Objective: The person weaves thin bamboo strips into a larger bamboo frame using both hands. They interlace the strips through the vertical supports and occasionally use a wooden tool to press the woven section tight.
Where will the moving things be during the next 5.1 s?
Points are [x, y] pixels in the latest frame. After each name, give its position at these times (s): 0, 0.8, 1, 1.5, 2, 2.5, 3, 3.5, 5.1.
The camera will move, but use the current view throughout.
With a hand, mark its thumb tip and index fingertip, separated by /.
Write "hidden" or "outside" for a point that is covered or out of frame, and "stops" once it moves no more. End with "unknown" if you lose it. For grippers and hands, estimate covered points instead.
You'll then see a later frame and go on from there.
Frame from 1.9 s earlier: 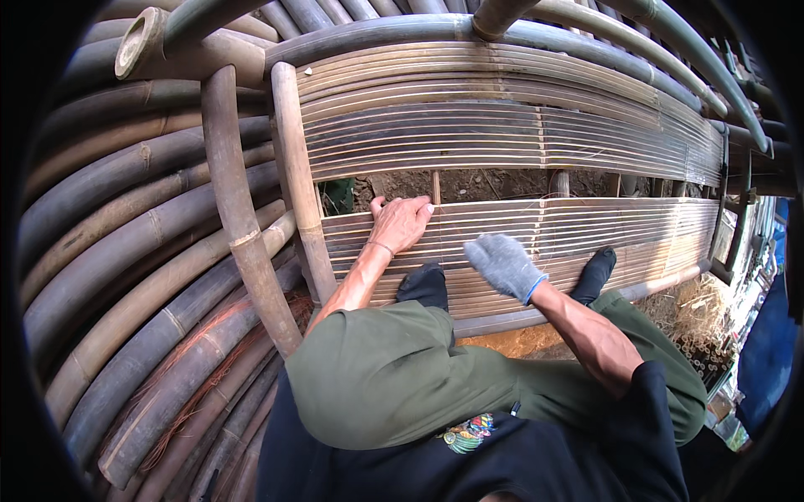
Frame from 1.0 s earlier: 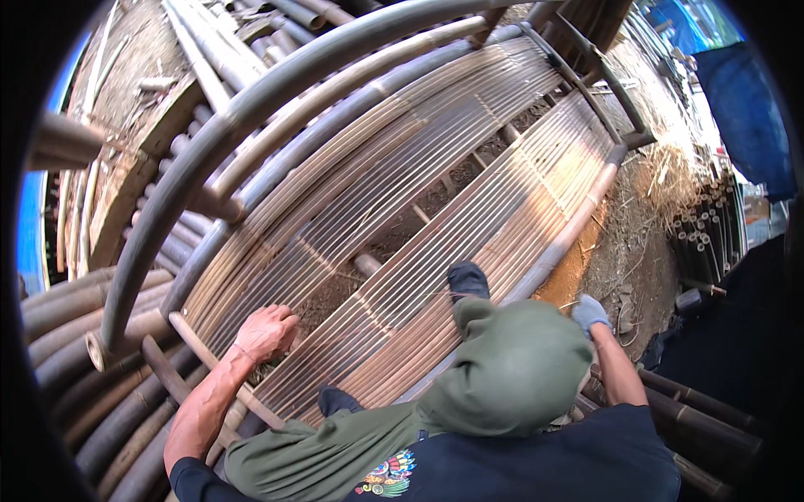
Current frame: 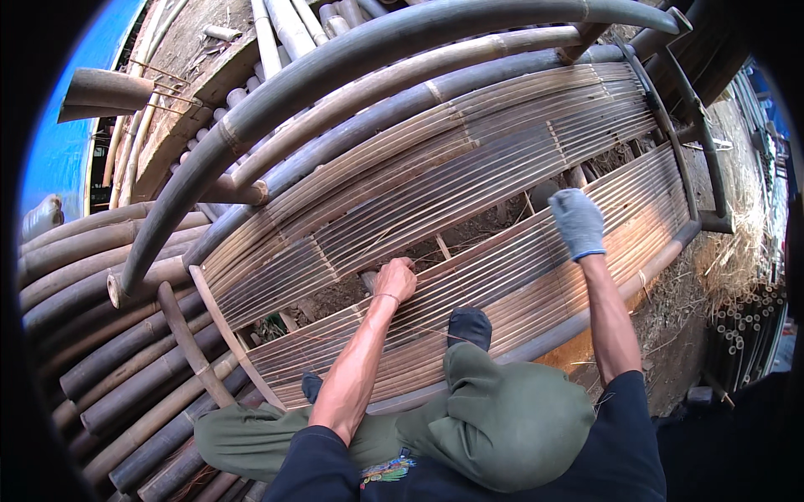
thin reddish binding strand: [450, 260] [444, 271] [447, 269] [444, 269] [440, 257] [440, 253] [479, 283] [469, 279] [461, 277]
left hand: [406, 274]/[410, 269] [433, 266]/[433, 269] [438, 263]/[440, 267] [435, 252]/[422, 262] [430, 255]/[433, 260] [431, 244]/[434, 248] [441, 277]/[426, 256] [450, 290]/[442, 272] [498, 330]/[499, 322]
right hand: [552, 196]/[558, 202] [455, 255]/[457, 254] [458, 254]/[459, 253] [452, 255]/[454, 254] [452, 247]/[456, 244] [448, 252]/[454, 252] [514, 326]/[515, 333] [472, 290]/[488, 284] [580, 247]/[585, 256]

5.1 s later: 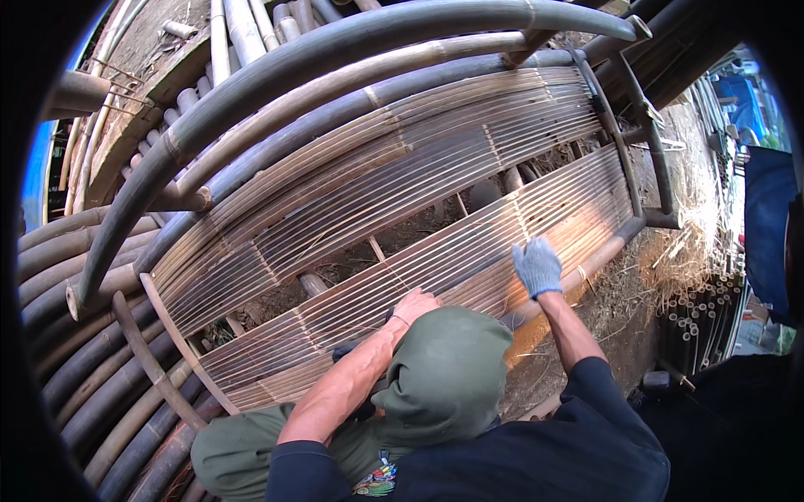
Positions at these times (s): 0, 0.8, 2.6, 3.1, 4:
thin reddish binding strand: hidden hidden [543, 241] [449, 218] [469, 219]
left hand: [436, 327]/[437, 319] [498, 240]/[497, 215] [509, 251]/[496, 256] [424, 231]/[423, 224] [465, 226]/[459, 230]
right hand: [515, 245]/[521, 253] [527, 247]/[535, 256] [603, 205]/[604, 227] [469, 203]/[470, 202] [583, 250]/[578, 255]

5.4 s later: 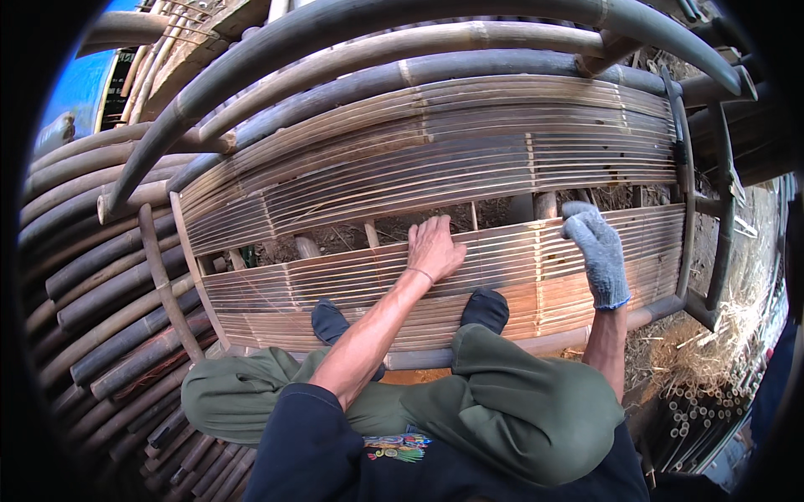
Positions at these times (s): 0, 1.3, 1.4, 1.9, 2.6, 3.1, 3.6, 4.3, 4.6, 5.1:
thin reddish binding strand: [515, 230] [502, 258] [496, 256] hidden hidden hidden hidden hidden hidden hidden
thin reddish binding strand: hidden hidden hidden hidden hidden [639, 246] [626, 204] [648, 220] [696, 244] [646, 252]
left hand: [463, 246]/[452, 217] [482, 270]/[469, 237] [478, 269]/[464, 234] [396, 228]/[406, 211] [492, 188]/[477, 176] [635, 240]/[648, 231] [599, 206]/[595, 200] [638, 219]/[626, 211] [619, 224]/[605, 194] [620, 210]/[609, 219]
right hand: [568, 228]/[565, 237] [518, 298]/[517, 294] [515, 298]/[516, 293] [604, 319]/[607, 326] [661, 272]/[668, 264] [647, 260]/[642, 266] [655, 200]/[653, 204] [665, 236]/[660, 237] [742, 283]/[736, 294] [658, 301]/[657, 297]

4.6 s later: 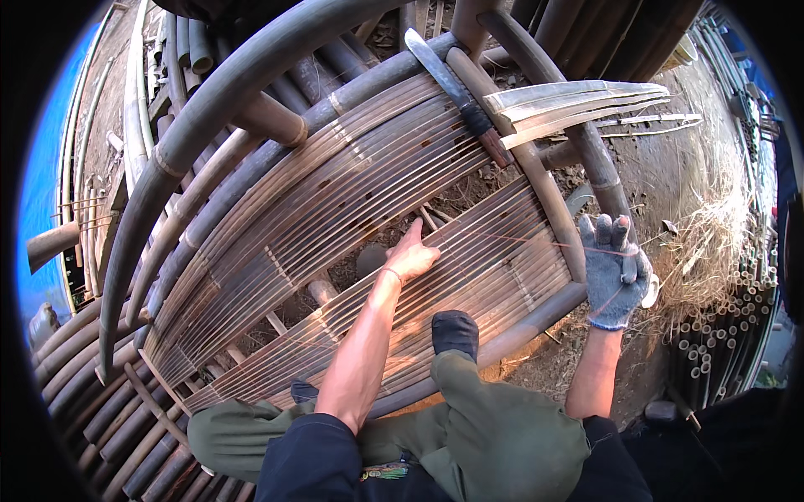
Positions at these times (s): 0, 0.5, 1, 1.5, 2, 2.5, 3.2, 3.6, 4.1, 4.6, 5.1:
long thin bamboo slat: hidden hidden hidden [355, 265] [319, 301] [321, 298] [339, 291] [321, 299] [329, 301] stops
thin reddish binding strand: [518, 240] [473, 270] [478, 263] hidden hidden hidden hidden [531, 217] [464, 212] [432, 221] [438, 222]
left hand: [435, 250]/[417, 221] [428, 236]/[430, 247] [410, 243]/[405, 232] [347, 277]/[344, 269] [368, 268]/[356, 272] [369, 275]/[359, 260] [441, 245]/[427, 223] [475, 228]/[469, 211] [406, 233]/[413, 227] [425, 225]/[419, 229] [426, 222]/[420, 225]
right hand: [642, 246]/[633, 272] [510, 321]/[508, 317] [528, 301]/[525, 298] [485, 170]/[489, 171] [487, 171]/[489, 162] [472, 173]/[482, 174] [491, 197]/[494, 194] [630, 212]/[616, 205] [541, 181]/[546, 183] [442, 218]/[443, 218] [443, 223]/[443, 225]

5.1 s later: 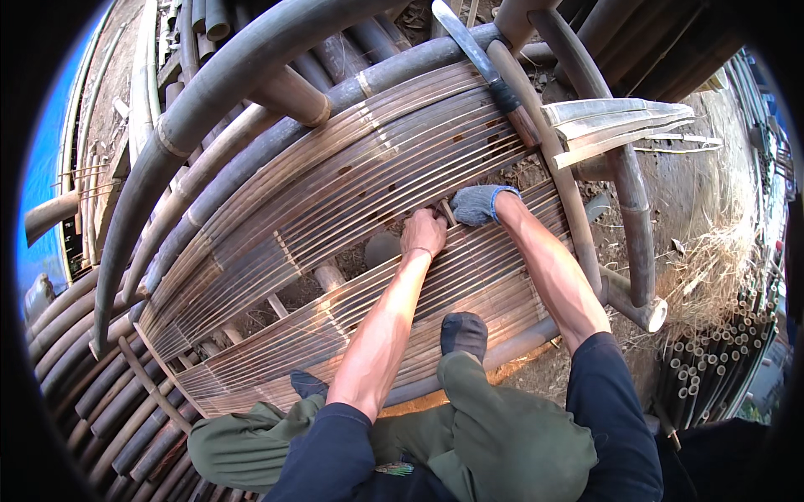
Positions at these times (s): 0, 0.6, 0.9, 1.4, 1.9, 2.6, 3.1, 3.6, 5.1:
thin reddish binding strand: [450, 218] [457, 231] [514, 258] [469, 233] [474, 235] [472, 213] [453, 243] hidden hidden
left hand: [438, 219]/[431, 220] [451, 240]/[447, 231] [443, 230]/[436, 233] [455, 228]/[448, 231] [459, 227]/[454, 229] [463, 250]/[439, 221] [456, 250]/[444, 229] [375, 290]/[369, 269] [303, 333]/[297, 319]
right hand: [454, 220]/[454, 221] [471, 238]/[469, 231] [590, 287]/[584, 287] [480, 232]/[491, 217] [494, 242]/[498, 248] [503, 190]/[503, 199] [474, 266]/[470, 261] [529, 214]/[529, 221] [354, 323]/[368, 318]

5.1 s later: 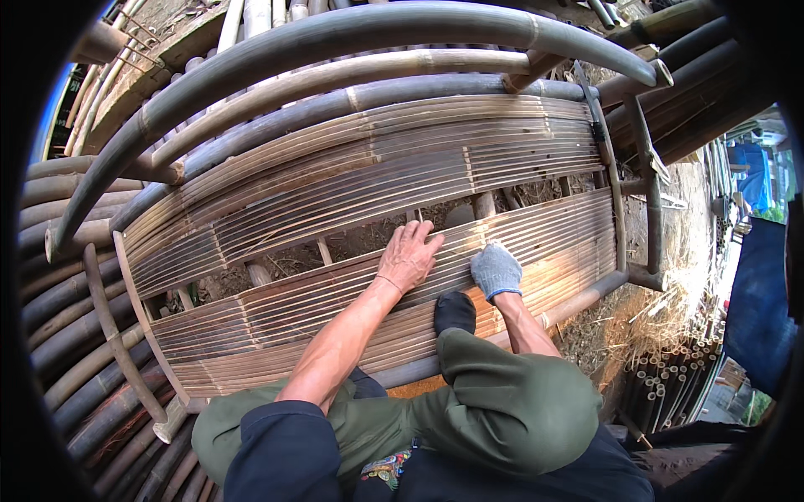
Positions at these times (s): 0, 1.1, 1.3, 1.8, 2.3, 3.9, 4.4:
long thin bamboo slat: [452, 230] [410, 242] [411, 245] [425, 236] [443, 233] [411, 245] [411, 245]
thin reddish binding strand: hidden hidden hidden hidden [446, 257] [410, 233] [408, 227]
left hand: [430, 260]/[437, 240] [409, 248]/[390, 249] [409, 252]/[391, 251] [401, 245]/[396, 252] [437, 256]/[439, 247] [401, 234]/[397, 225] [401, 235]/[398, 234]
right hand: [480, 258]/[486, 259] [421, 219]/[438, 225] [422, 217]/[441, 226] [454, 230]/[459, 224] [476, 245]/[446, 271] [418, 235]/[418, 234] [417, 237]/[416, 223]

